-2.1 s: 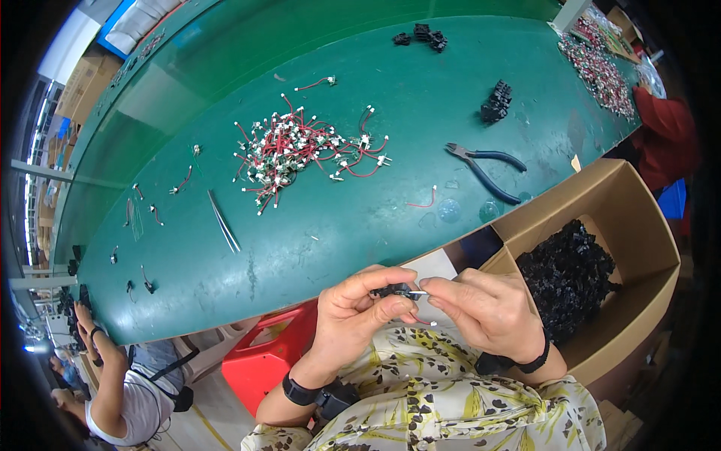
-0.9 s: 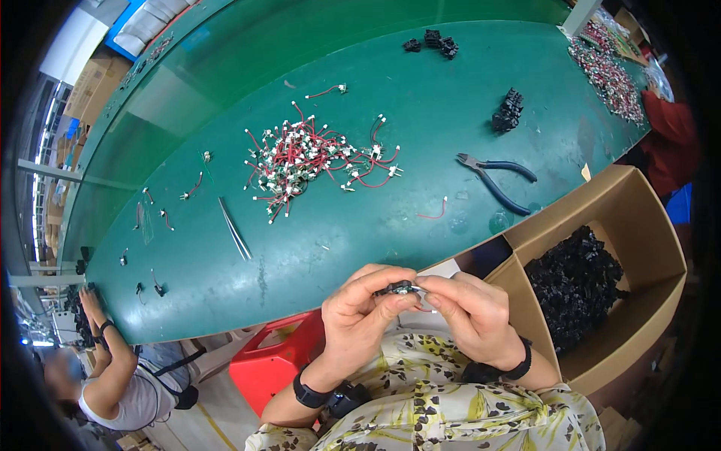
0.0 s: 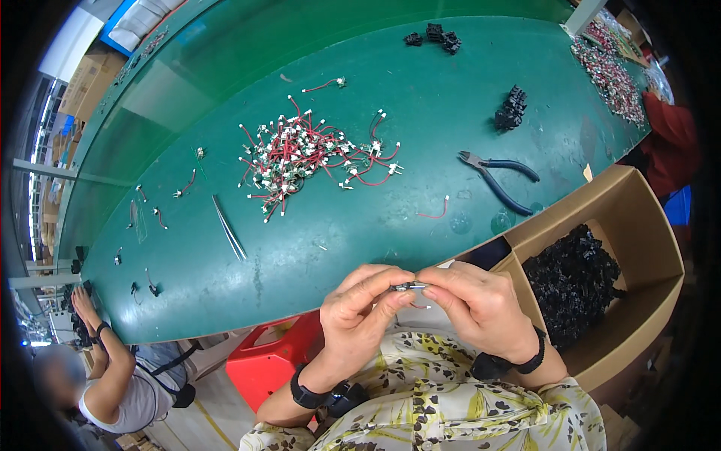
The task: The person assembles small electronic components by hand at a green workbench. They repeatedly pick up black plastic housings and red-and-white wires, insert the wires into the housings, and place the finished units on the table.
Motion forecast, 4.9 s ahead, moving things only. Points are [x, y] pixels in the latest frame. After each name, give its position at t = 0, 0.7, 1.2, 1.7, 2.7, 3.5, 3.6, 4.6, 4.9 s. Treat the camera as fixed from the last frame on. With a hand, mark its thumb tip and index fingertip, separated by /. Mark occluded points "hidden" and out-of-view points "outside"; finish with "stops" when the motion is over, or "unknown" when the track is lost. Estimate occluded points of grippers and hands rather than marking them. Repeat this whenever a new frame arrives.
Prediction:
metal tweezers: [417, 286] [435, 274] [427, 283] [443, 282] hidden [488, 313] [488, 313] [480, 330] [476, 328]
black housing with red wire: [402, 286] [206, 264] [131, 254] stops
black plastic housing: hidden hidden [366, 278] [387, 262] [361, 230] [416, 292] [415, 290] [424, 285] [427, 285]
red wire with white connectors: hidden hidden hidden hidden [407, 219] [436, 297] [436, 297] [438, 295] [439, 291]
left hand: [407, 297]/[406, 276] [205, 273]/[188, 258] [324, 265]/[374, 232] [378, 275]/[380, 235] [372, 242]/[364, 208] [420, 311]/[414, 268] [420, 310]/[414, 269] [415, 300]/[429, 263] [420, 302]/[431, 262]
right hand: [432, 293]/[426, 277] [440, 287]/[437, 268] [405, 307]/[399, 271] [412, 277]/[405, 245] [442, 226]/[433, 223] [446, 303]/[442, 291] [447, 303]/[444, 291] [454, 301]/[449, 290] [463, 303]/[452, 285]

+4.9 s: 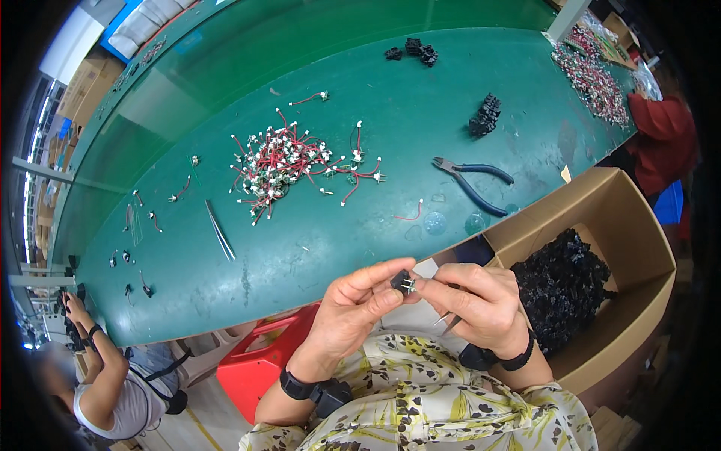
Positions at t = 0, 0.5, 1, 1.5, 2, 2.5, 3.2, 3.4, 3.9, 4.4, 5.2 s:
metal tweezers: [449, 321] [445, 324] [447, 323] [458, 287] [459, 286] [426, 290] [417, 289] [418, 289] [425, 289] [415, 293] [412, 278]
red wire with white connectors: [412, 286] [411, 292] [413, 294] [419, 289] [415, 295] [407, 318] [419, 308] [422, 307] [417, 301] [410, 308] [401, 282]
left hand: [396, 298]/[406, 260] [399, 303]/[411, 268] [401, 306]/[411, 270] [404, 298]/[415, 262] [398, 292]/[409, 266] [397, 300]/[403, 272] [406, 299]/[410, 272] [407, 299]/[412, 272] [401, 293]/[399, 267] [394, 307]/[396, 281] [392, 289]/[390, 259]
right hand: [438, 298]/[423, 279] [437, 302]/[423, 289] [437, 304]/[425, 290] [430, 298]/[429, 272] [421, 292]/[421, 280] [434, 298]/[432, 286] [442, 300]/[425, 278] [440, 301]/[424, 277] [425, 298]/[421, 271] [420, 304]/[417, 285] [414, 287]/[412, 273]

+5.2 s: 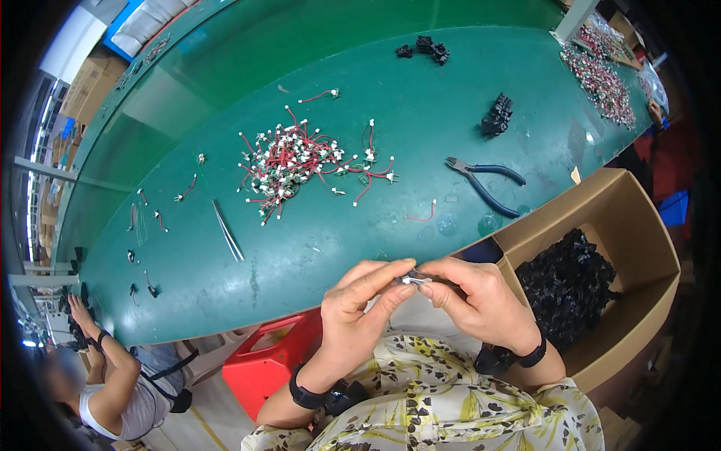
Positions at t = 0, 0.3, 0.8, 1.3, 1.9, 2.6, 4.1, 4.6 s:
metal tweezers: [426, 280] [444, 287] [532, 174] [504, 128] [521, 113] [486, 228] [449, 248] [445, 283]
black plastic housing: [408, 277] [380, 280] [130, 294] [130, 294] [130, 294] hidden hidden hidden
red wire with white connectors: [415, 283] [400, 293] hidden hidden hidden hidden hidden hidden
stack of black plastic housings: [497, 115] [497, 115] [497, 115] [492, 129] [499, 110] stops
black plastic housing: hidden hidden hidden hidden [460, 131] [440, 250] [399, 265] [392, 284]
left hand: [406, 291]/[404, 260] [376, 293]/[371, 265] [190, 285]/[166, 266] [467, 175]/[466, 133] [475, 151]/[467, 120] [423, 248]/[436, 225] [377, 282]/[382, 247] [389, 292]/[403, 263]
right hand: [428, 289]/[426, 274] [422, 298]/[421, 275] [514, 178]/[516, 161] [501, 144]/[494, 122] [508, 127]/[505, 104] [455, 251]/[447, 233] [415, 273]/[416, 265] [414, 292]/[413, 276]

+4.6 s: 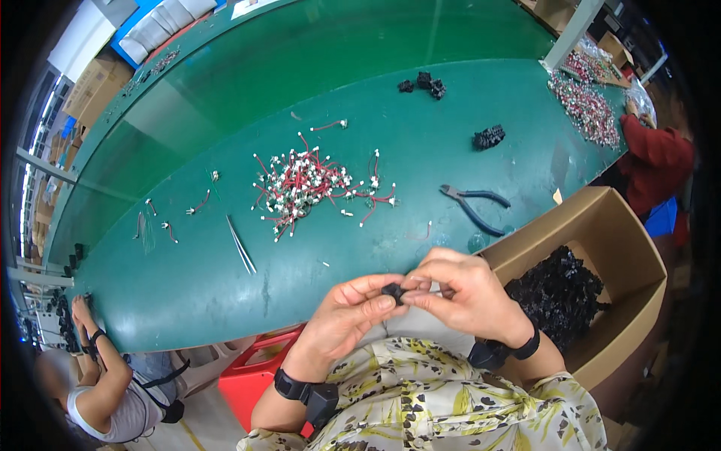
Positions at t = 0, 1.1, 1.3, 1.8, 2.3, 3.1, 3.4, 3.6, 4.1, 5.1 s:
metal tweezers: [439, 291] [417, 199] [443, 215] [460, 294] [456, 315] [441, 311] [444, 310] [454, 310] [443, 317] [421, 297]
black plastic housing: [393, 293] [370, 274] [367, 272] [389, 304] [399, 300] [400, 303] [411, 313] [429, 315] [421, 315] [413, 293]
red wire with white connectors: [384, 200] [418, 231] [403, 240] [437, 289] [439, 305] [426, 300] [423, 307] [426, 313] [427, 343] [433, 311]
black plastic housing: hidden hidden hidden hidden hidden hidden hidden [393, 295] [389, 315] [384, 303]
left hand: [391, 300]/[402, 276] [383, 285]/[387, 260] [385, 278]/[385, 248] [399, 308]/[402, 277] [398, 310]/[400, 274] [398, 314]/[406, 281] [399, 310]/[415, 285] [385, 293]/[400, 274] [417, 323]/[420, 300] [412, 308]/[413, 285]
right hand: [413, 299]/[411, 286] [401, 207]/[403, 201] [413, 231]/[407, 231] [422, 297]/[417, 280] [425, 302]/[425, 291] [421, 314]/[416, 290] [425, 316]/[417, 288] [437, 313]/[428, 287] [438, 315]/[422, 295] [447, 307]/[433, 288]

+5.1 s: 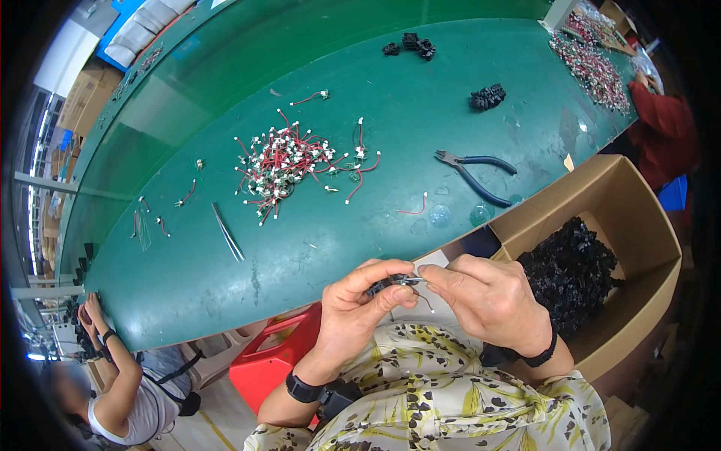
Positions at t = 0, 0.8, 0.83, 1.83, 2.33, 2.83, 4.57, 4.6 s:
metal tweezers: [417, 280] [411, 272] [410, 271] [408, 277] [420, 223] [415, 266] [406, 198] [407, 199]
black plastic housing: [399, 280] [392, 267] [391, 266] [330, 281] [137, 292] stops
red wire with white connectors: [425, 300] [413, 285] [412, 283] [349, 293] [209, 306] [139, 304] stops
black plastic housing: [376, 288] hidden hidden hidden hidden [373, 266] [360, 212] [360, 213]
red wire with white connectors: hidden hidden hidden [357, 139] [357, 139] [357, 139] [374, 182] [375, 183]
left hand: [407, 292]/[408, 266] [400, 276]/[402, 252] [399, 277]/[401, 253] [332, 288]/[327, 267] [248, 286]/[255, 248] [364, 274]/[383, 229] [371, 230]/[371, 203] [369, 230]/[369, 203]
right hand: [447, 290]/[429, 270] [421, 283]/[416, 266] [421, 282]/[416, 265] [401, 291]/[397, 274] [396, 240]/[396, 223] [397, 276]/[381, 247] [379, 217]/[376, 206] [379, 216]/[376, 206]

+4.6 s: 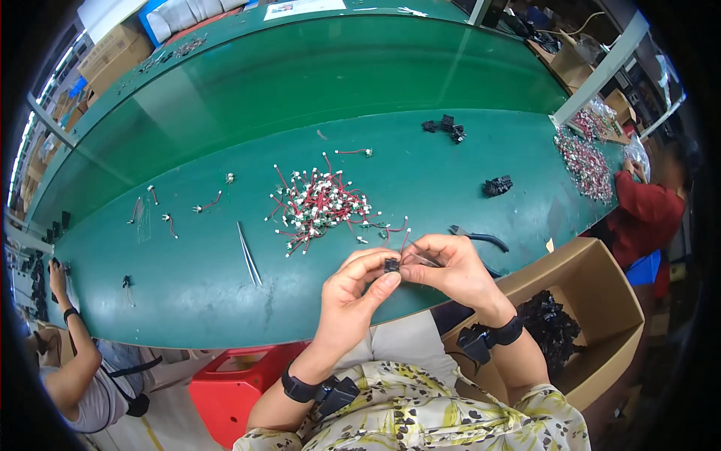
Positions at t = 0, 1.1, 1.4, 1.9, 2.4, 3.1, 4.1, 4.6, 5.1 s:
metal tweezers: [428, 260] [436, 280] [438, 318] [460, 333] [448, 333] [449, 326] [440, 340] [425, 331] [420, 328]
black plastic housing: [391, 265] [397, 291] [399, 305] [411, 323] [426, 317] [425, 322] [433, 338] [429, 323] [428, 319]
red wire with white connectors: [406, 242] [413, 292] [420, 313] [438, 326] [443, 324] [443, 321] [435, 358] [438, 344] [445, 333]
left hand: [397, 280]/[400, 258] [394, 299]/[386, 268] [394, 306]/[385, 275] [393, 324]/[403, 293] [405, 327]/[411, 295] [404, 332]/[418, 312] [411, 340]/[422, 325] [409, 336]/[414, 312] [409, 332]/[416, 314]
right hand: [403, 270]/[401, 261] [420, 290]/[412, 292] [413, 317]/[414, 304] [429, 327]/[434, 316] [430, 325]/[433, 315] [426, 329]/[425, 303] [429, 345]/[424, 322] [440, 339]/[438, 326] [427, 336]/[429, 319]

